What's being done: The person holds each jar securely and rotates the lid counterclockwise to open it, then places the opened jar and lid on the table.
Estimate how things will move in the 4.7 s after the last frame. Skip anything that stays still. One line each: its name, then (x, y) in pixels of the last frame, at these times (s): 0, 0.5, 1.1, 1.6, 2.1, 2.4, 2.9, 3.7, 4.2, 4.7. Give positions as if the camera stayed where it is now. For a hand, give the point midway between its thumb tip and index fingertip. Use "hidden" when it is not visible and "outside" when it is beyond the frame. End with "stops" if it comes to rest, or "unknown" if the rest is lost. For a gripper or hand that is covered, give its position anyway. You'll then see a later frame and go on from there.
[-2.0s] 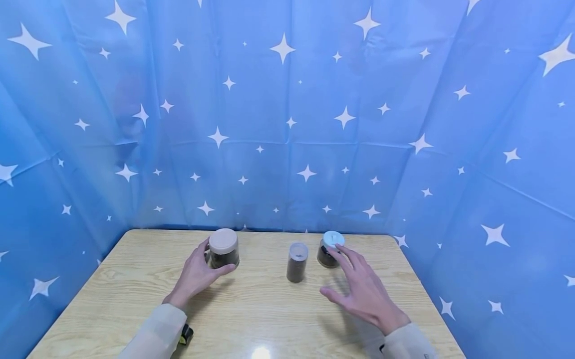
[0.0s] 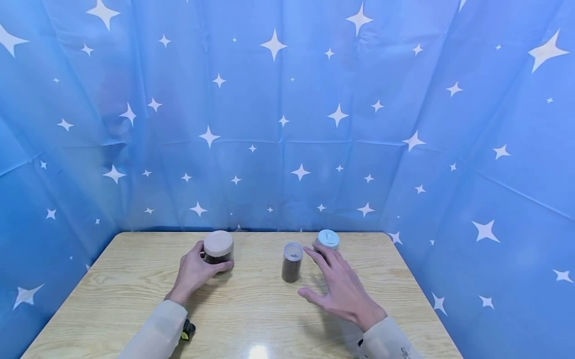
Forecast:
glass jar with dark contents: (219, 257) (220, 257) (223, 257) (227, 258) (233, 260) (235, 263) (240, 265) (247, 272) (249, 272) (254, 273)
pale pink jar lid: (218, 241) (223, 240) (227, 240) (235, 241) (243, 244) (246, 247) (253, 250) (263, 258) (266, 259) (272, 262)
left hand: (227, 254) (229, 253) (233, 252) (240, 252) (247, 255) (251, 258) (256, 263) (264, 270) (267, 272) (272, 274)
right hand: (309, 269) (305, 267) (298, 265) (295, 264) (290, 263) (287, 262) (285, 262) (276, 258) (270, 259) (269, 260)

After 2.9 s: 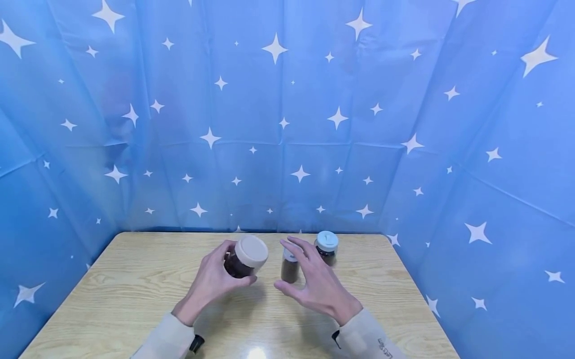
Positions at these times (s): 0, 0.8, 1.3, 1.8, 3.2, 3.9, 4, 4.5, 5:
glass jar with dark contents: (240, 264) (247, 272) (249, 271) (254, 273) (256, 277) (260, 279) stops
pale pink jar lid: (252, 250) (262, 258) (266, 259) (272, 262) (275, 267) (279, 269) stops
left hand: (256, 263) (264, 270) (266, 271) (272, 274) (277, 279) (279, 282) stops
right hand: (284, 261) (276, 258) (269, 258) (269, 260) (272, 265) (277, 269) stops

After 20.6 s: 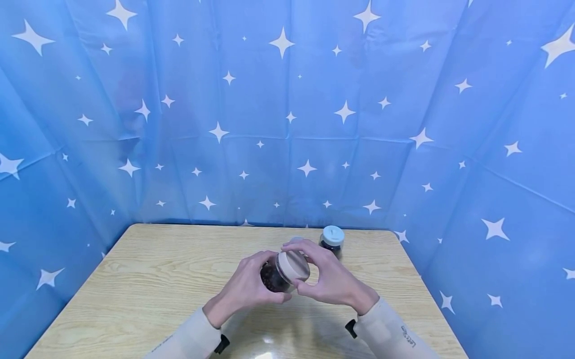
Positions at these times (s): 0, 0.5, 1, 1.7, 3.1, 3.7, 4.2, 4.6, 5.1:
glass jar with dark contents: (275, 275) (274, 275) (274, 274) (274, 273) (274, 267) (269, 266) stops
pale pink jar lid: (295, 265) (294, 265) (295, 264) (295, 263) (325, 260) (339, 264) (348, 266) (356, 267) (361, 266)
left hand: (294, 278) (293, 278) (293, 277) (293, 277) (288, 271) (284, 270) stops
right hand: (296, 267) (295, 267) (295, 266) (297, 264) (326, 258) (338, 262) (348, 263) (357, 266) (363, 264)

